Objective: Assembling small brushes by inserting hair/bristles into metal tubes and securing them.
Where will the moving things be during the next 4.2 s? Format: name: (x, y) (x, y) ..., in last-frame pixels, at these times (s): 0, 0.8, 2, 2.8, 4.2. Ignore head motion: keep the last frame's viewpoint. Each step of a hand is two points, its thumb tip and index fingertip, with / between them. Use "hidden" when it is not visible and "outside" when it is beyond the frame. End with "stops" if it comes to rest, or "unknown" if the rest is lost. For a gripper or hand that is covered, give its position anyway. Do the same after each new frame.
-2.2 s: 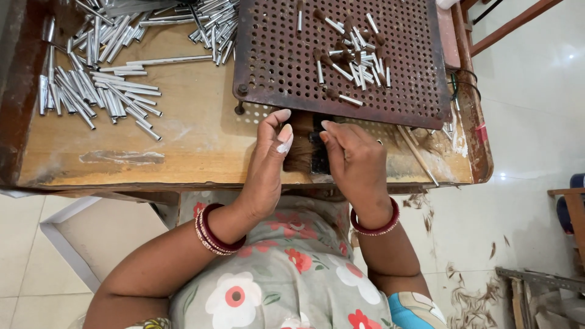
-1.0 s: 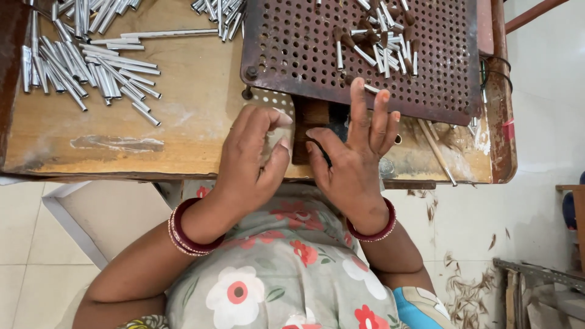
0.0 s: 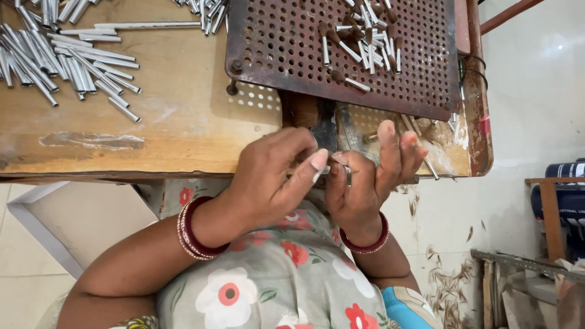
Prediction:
small tuft of brown bristles: (329, 163) (367, 177) (391, 134) hidden (392, 159)
small brass cup mould: (371, 138) (371, 138) (371, 138) (397, 138) (383, 129)
left hand: (320, 156)/(309, 157) (355, 173)/(339, 183) (357, 154)/(367, 129) (318, 151)/(309, 100) (374, 152)/(371, 136)
right hand: (336, 164)/(347, 156) (347, 186)/(379, 149) (377, 165)/(414, 123) (377, 138)/(392, 134) (417, 163)/(405, 157)

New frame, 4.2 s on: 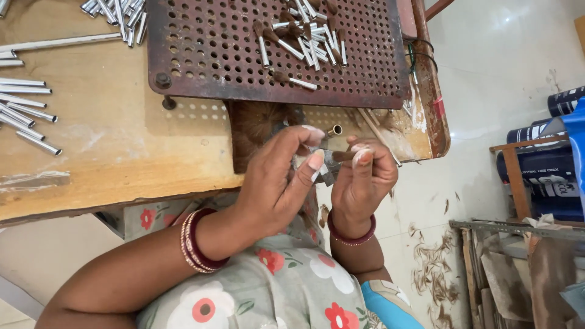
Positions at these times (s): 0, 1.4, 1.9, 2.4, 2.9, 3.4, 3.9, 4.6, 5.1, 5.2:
small tuft of brown bristles: (346, 157) (306, 172) (343, 157) (334, 165) (317, 175) (316, 178) (323, 184) (313, 188) (274, 162) (267, 161)
short silver metal tube: hidden hidden hidden (228, 117) (303, 175) (304, 179) (296, 181) (297, 182) (260, 156) (254, 150)
left hand: (319, 156)/(315, 139) (301, 185)/(291, 183) (5, 57)/(11, 60) (201, 138)/(233, 105) (288, 185)/(295, 170) (289, 184)/(294, 167) (293, 187)/(292, 173) (302, 194)/(299, 179) (263, 167)/(265, 160) (256, 159)/(258, 151)
right hand: (369, 158)/(359, 153) (312, 178)/(316, 168) (349, 165)/(352, 153) (338, 174)/(339, 161) (332, 179)/(327, 166) (324, 179)/(322, 173) (306, 224)/(327, 158) (313, 198)/(319, 178) (379, 134)/(386, 131) (381, 147)/(389, 141)

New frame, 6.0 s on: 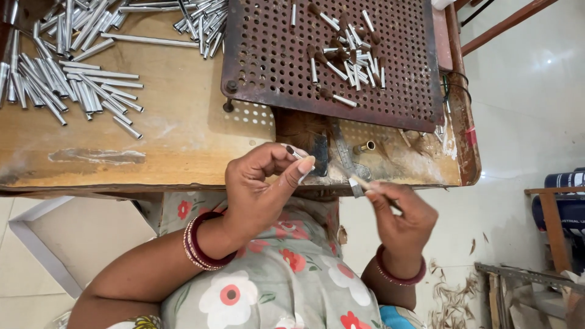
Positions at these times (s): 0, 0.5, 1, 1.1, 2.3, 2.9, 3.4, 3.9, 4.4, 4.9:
small tuft of brown bristles: (291, 150) (334, 188) hidden hidden (342, 186) (355, 197) (355, 182) hidden hidden hidden
short silver metal tube: (301, 158) (343, 199) (333, 205) (332, 206) (341, 200) (360, 210) (364, 195) hidden hidden hidden
thin wooden stick with metal tip: (367, 186) (403, 161) stops
left hand: (305, 165)/(298, 166) (339, 201)/(334, 190) (327, 188)/(324, 187) (325, 184)/(323, 188) (338, 207)/(338, 203) (324, 237)/(325, 218) (332, 231)/(327, 212) (166, 130)/(147, 122) (150, 112)/(122, 100) (142, 106)/(115, 95)
right hand: (367, 194)/(374, 188) (338, 211)/(343, 191) (331, 213)/(340, 202) (330, 213)/(341, 205) (338, 224)/(353, 213) (367, 216)/(367, 208) (372, 200)/(372, 192) (469, 92)/(479, 84) (450, 124)/(451, 138) (457, 123)/(456, 135)

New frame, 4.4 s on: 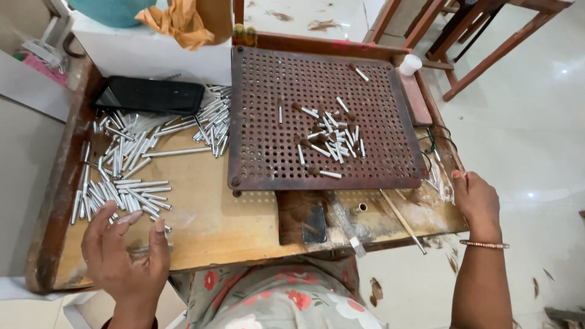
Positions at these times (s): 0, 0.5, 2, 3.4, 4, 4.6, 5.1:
perforated dark red metal tray: (320, 120) (320, 120) (320, 120) (320, 120) (319, 118) (314, 144) (314, 144)
left hand: (159, 220)/(136, 216) (154, 214)/(131, 211) (173, 237)/(116, 201) (190, 228)/(165, 197) (231, 181)/(240, 164) (283, 224)/(291, 197) (273, 219)/(282, 196)
right hand: (455, 171)/(462, 182) (462, 169)/(465, 179) (472, 182)/(479, 197) (435, 186)/(444, 181) (385, 182)/(394, 167) (303, 234)/(312, 190) (306, 217)/(311, 211)

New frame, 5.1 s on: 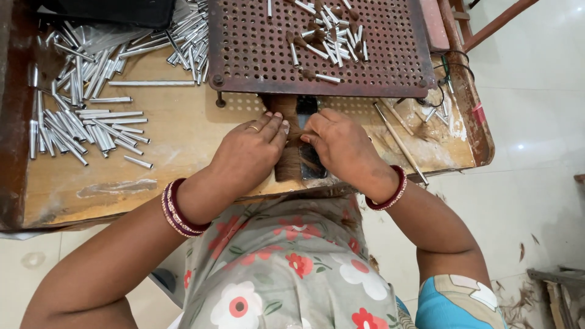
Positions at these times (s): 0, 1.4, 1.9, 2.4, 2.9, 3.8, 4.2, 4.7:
loose clump of brown hair: (421, 130) (421, 130) (419, 131) (488, 156) (498, 171) hidden hidden hidden
left hand: (272, 145)/(280, 121) (264, 147)/(276, 122) (265, 148)/(274, 128) (271, 140)/(276, 124) (275, 145)/(274, 122) (291, 167)/(278, 107) (266, 119)/(264, 97) (251, 124)/(256, 97)
right hand: (306, 138)/(311, 132) (328, 149)/(325, 143) (409, 138)/(417, 126) (485, 156)/(483, 157) (500, 175)/(510, 177) (376, 176)/(385, 148) (338, 115)/(310, 94) (291, 160)/(289, 107)

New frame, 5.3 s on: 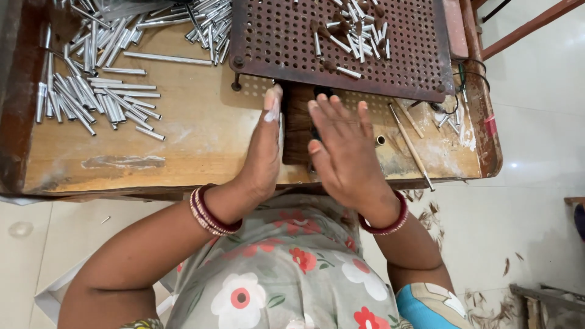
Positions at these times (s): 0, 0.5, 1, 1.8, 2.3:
left hand: (267, 111)/(277, 89) (263, 120)/(278, 91) (252, 139)/(272, 99) (252, 125)/(281, 90) (277, 123)/(266, 102)
right hand: (312, 147)/(313, 108) (291, 139)/(296, 133) (314, 143)/(319, 135) (445, 139)/(456, 122) (476, 127)/(476, 118)

